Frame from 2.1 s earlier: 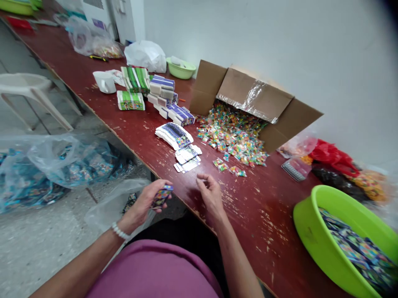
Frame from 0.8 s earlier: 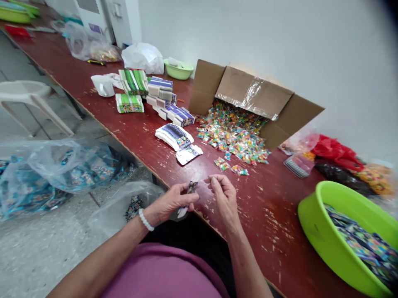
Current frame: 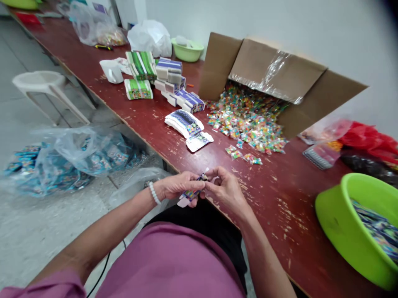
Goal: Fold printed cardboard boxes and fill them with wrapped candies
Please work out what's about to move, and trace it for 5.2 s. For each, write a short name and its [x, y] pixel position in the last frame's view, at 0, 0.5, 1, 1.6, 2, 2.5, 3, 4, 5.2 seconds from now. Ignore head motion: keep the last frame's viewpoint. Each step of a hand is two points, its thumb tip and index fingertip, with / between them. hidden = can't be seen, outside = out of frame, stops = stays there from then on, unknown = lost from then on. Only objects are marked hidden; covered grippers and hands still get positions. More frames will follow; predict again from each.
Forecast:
printed purple candy box: [193, 191] [182, 180] [199, 172] [202, 188] [200, 190] [203, 187] [201, 186] [205, 177] [215, 190]
colorful wrapped candy packet: [256, 161] [256, 161] [256, 161] [256, 161] [256, 161] [256, 161] [256, 161] [255, 170] hidden
left hand: [208, 187]/[205, 195] [201, 186]/[196, 181] [205, 178]/[203, 168] [207, 176]/[204, 173] [204, 171]/[209, 183] [205, 168]/[210, 190] [206, 168]/[212, 179] [206, 172]/[196, 167] [214, 195]/[213, 180]
right hand: [202, 182]/[205, 179] [193, 174]/[201, 173] [209, 167]/[208, 175] [211, 173]/[211, 173] [210, 176]/[209, 177] [212, 172]/[210, 177] [210, 177]/[205, 179] [259, 167]/[259, 171] [225, 181]/[225, 185]

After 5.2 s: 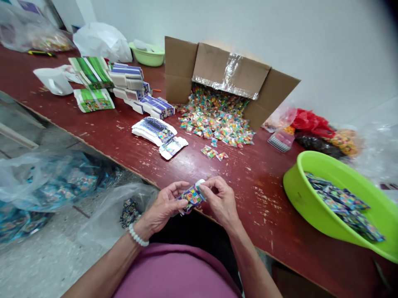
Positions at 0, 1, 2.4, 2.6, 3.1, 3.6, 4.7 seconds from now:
printed purple candy box: [173, 147] [173, 147] [173, 147] [174, 146] [187, 160] [192, 178] [191, 196]
left hand: [192, 203]/[190, 187] [194, 185]/[197, 193] [162, 164]/[154, 152] [176, 153]/[166, 143] [184, 168]/[178, 154] [193, 185]/[188, 170] [204, 202]/[204, 199]
right hand: [201, 186]/[202, 190] [195, 187]/[194, 190] [203, 172]/[202, 171] [204, 174]/[203, 172] [205, 172]/[204, 169] unknown

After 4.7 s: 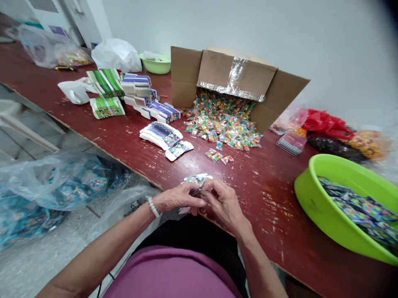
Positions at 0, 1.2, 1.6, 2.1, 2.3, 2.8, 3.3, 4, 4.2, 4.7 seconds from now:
printed purple candy box: [194, 199] [198, 198] [195, 206] [193, 205] [194, 203] [190, 202] [189, 204] [185, 237] [164, 244] [190, 202]
colorful wrapped candy packet: [227, 159] [227, 159] [227, 159] [227, 159] [227, 159] [227, 159] [227, 159] [226, 159] [227, 160] [204, 188]
left hand: [207, 206]/[208, 203] [202, 195]/[198, 179] [197, 196]/[200, 186] [197, 194]/[202, 185] [198, 195]/[200, 182] [193, 186]/[200, 188] [195, 188]/[202, 193] [188, 237]/[188, 223] [164, 251]/[172, 237] [195, 206]/[199, 193]
right hand: [205, 192]/[205, 195] [203, 188]/[207, 180] [202, 189]/[198, 186] [201, 189]/[200, 190] [203, 188]/[205, 185] [202, 190]/[199, 192] [200, 187]/[200, 190] [227, 157]/[229, 157] [225, 159]/[229, 160] [208, 188]/[208, 184]

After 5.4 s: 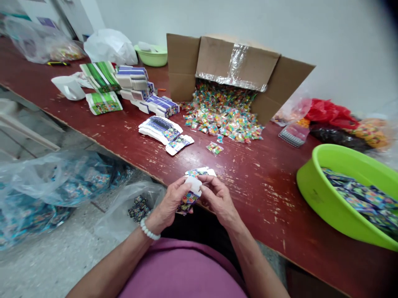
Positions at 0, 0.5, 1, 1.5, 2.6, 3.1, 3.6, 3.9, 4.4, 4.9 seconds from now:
printed purple candy box: [189, 199] [188, 204] [187, 203] [172, 203] hidden hidden hidden hidden hidden hidden
printed purple candy box: [200, 173] [200, 173] [200, 173] [200, 173] [197, 189] [187, 206] [190, 190] [190, 193] [187, 208] [186, 205]
left hand: [195, 184]/[199, 182] [193, 181]/[201, 181] [188, 179]/[201, 185] [175, 186]/[180, 180] [195, 198]/[189, 189] [197, 224]/[201, 214] [197, 199]/[194, 191] [191, 194]/[185, 176] [192, 195]/[189, 187] [187, 182]/[198, 197]
right hand: [199, 186]/[198, 180] [198, 188]/[196, 187] [196, 189]/[192, 191] [188, 193]/[186, 188] [202, 190]/[207, 182] [196, 191]/[197, 178] [195, 188]/[196, 190] [198, 186]/[200, 179] [197, 190]/[198, 186] [195, 190]/[195, 190]

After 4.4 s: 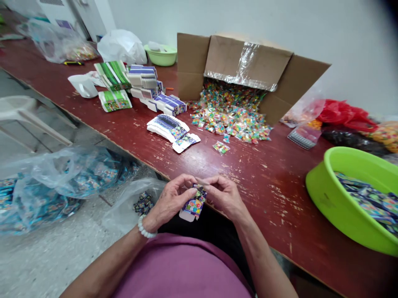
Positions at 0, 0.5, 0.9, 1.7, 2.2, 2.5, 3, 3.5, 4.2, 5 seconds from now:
printed purple candy box: [194, 203] [193, 200] [193, 201] [166, 222] [182, 196] [193, 195] [191, 199] [187, 201] [176, 199] hidden
colorful wrapped candy packet: [223, 149] [223, 149] [223, 149] [220, 152] [220, 166] [209, 182] hidden hidden hidden hidden
left hand: [198, 190]/[196, 183] [194, 178]/[203, 193] [196, 181]/[205, 188] [163, 225]/[169, 216] [186, 197]/[188, 191] [198, 199]/[202, 190] [196, 182]/[202, 183] [190, 177]/[203, 181] [180, 181]/[186, 180] [187, 147]/[180, 139]
right hand: [204, 186]/[204, 183] [201, 186]/[201, 186] [202, 188]/[201, 189] [224, 151]/[226, 152] [226, 164]/[226, 163] [215, 178]/[214, 177] [203, 189]/[202, 181] [197, 190]/[194, 192] [186, 195]/[183, 189] [202, 177]/[200, 176]

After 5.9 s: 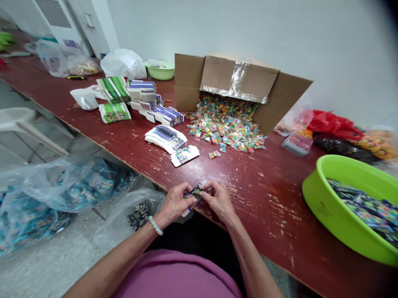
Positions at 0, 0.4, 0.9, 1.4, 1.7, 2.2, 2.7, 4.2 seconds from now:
printed purple candy box: [193, 197] [191, 205] [192, 203] [193, 196] [200, 193] [202, 203] [197, 209] [192, 207]
left hand: [195, 199]/[194, 197] [201, 224]/[200, 216] [197, 218]/[200, 211] unknown
right hand: [201, 192]/[203, 191] [197, 202]/[196, 201] [204, 212]/[197, 209] [201, 204]/[196, 194] [208, 188]/[206, 193] [208, 189]/[207, 190] [205, 193]/[205, 195] [200, 194]/[198, 194]

